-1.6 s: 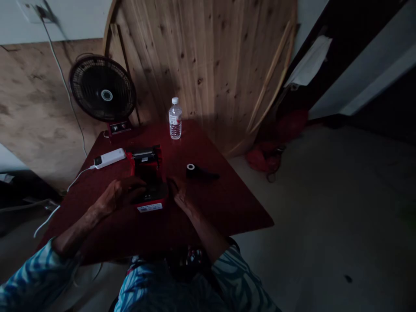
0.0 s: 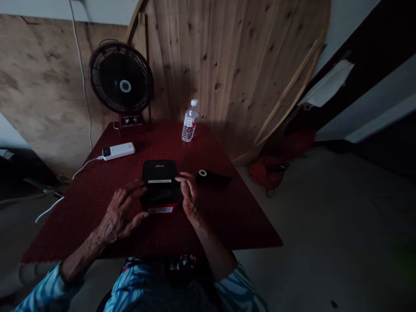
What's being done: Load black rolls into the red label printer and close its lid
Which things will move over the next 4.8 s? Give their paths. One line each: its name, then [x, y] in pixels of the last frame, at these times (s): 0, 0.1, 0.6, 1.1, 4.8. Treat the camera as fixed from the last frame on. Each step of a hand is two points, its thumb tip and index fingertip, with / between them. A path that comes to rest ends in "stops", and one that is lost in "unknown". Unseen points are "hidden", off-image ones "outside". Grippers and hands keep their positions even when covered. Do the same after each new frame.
black roll with white core: [203, 177] [203, 177] [203, 177] [203, 177] [197, 167]
left hand: [145, 211]/[147, 191] [145, 210]/[144, 186] [143, 203]/[139, 180] [144, 188]/[146, 169] [201, 165]/[206, 157]
right hand: [184, 182]/[175, 181] [184, 182]/[175, 180] [185, 184]/[175, 181] [183, 184]/[176, 176] [183, 172]/[178, 167]

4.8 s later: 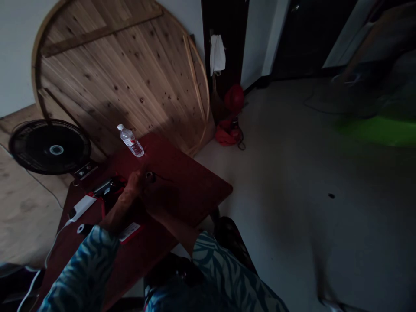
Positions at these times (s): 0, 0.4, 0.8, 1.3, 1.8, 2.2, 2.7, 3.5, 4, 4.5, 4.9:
black roll with white core: [150, 178] [140, 186] [141, 188] [131, 205] [105, 199] [116, 205] [115, 206] [113, 208] hidden hidden hidden
left hand: [149, 175]/[150, 166] [136, 194]/[139, 180] [132, 192]/[131, 181] [127, 203]/[135, 192] [98, 211]/[96, 206] [106, 213]/[113, 206] [110, 211]/[116, 207] [109, 220]/[116, 219] [117, 238]/[120, 228] [117, 242]/[120, 228] [116, 238]/[105, 219]
right hand: [136, 191]/[133, 189] [143, 189]/[137, 193] [142, 189]/[140, 188] [137, 199]/[133, 193] [144, 189]/[141, 187] [143, 190]/[142, 188] [144, 190]/[142, 188] [144, 191]/[142, 188] [142, 189]/[141, 187] [125, 188]/[120, 188] [133, 205]/[124, 198]

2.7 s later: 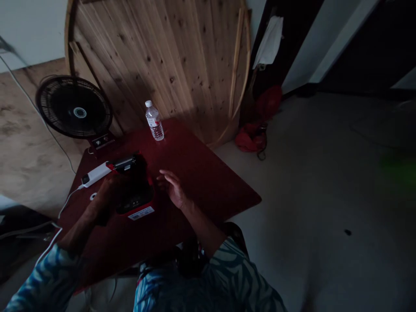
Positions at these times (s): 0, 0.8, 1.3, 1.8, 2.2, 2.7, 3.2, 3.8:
left hand: [126, 187]/[132, 184] [127, 197]/[132, 197] [131, 217]/[136, 207] [130, 220]/[136, 208] [129, 216]/[121, 195] [113, 203]/[113, 191] [119, 199]/[115, 184] [121, 199]/[118, 183]
right hand: [163, 175]/[160, 172] [163, 176]/[160, 173] [161, 173]/[159, 170] [147, 169]/[141, 167] [153, 188]/[145, 179] [160, 186]/[157, 174] [161, 186]/[158, 174] [157, 188]/[155, 178]

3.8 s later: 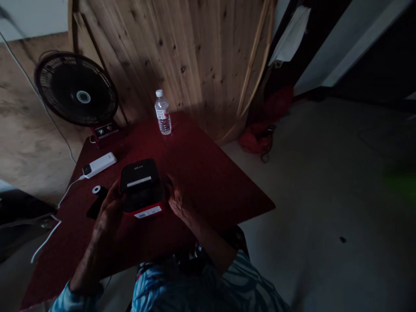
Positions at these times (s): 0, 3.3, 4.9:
black roll with white core: [100, 193] [103, 198] [142, 187]
left hand: [127, 195]/[124, 177] [103, 194]/[103, 190] [142, 195]/[145, 189]
right hand: [164, 185]/[162, 175] [164, 187]/[158, 184] [163, 187]/[159, 184]

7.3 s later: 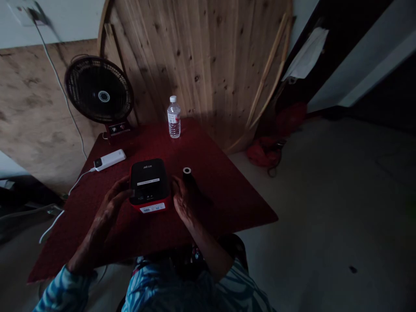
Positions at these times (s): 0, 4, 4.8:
black roll with white core: [187, 175] [187, 175] [133, 163]
left hand: [131, 191]/[133, 178] [184, 179]/[186, 175] [138, 162]/[136, 142]

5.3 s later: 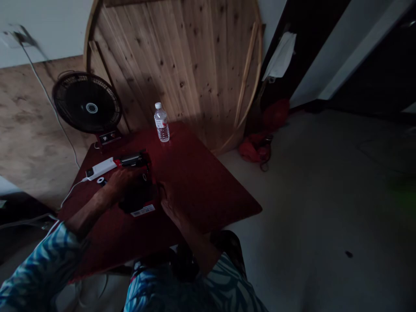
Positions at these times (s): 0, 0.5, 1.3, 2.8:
left hand: [138, 180]/[146, 176] [139, 179]/[146, 178] [133, 196]/[141, 197] [133, 213]/[138, 199]

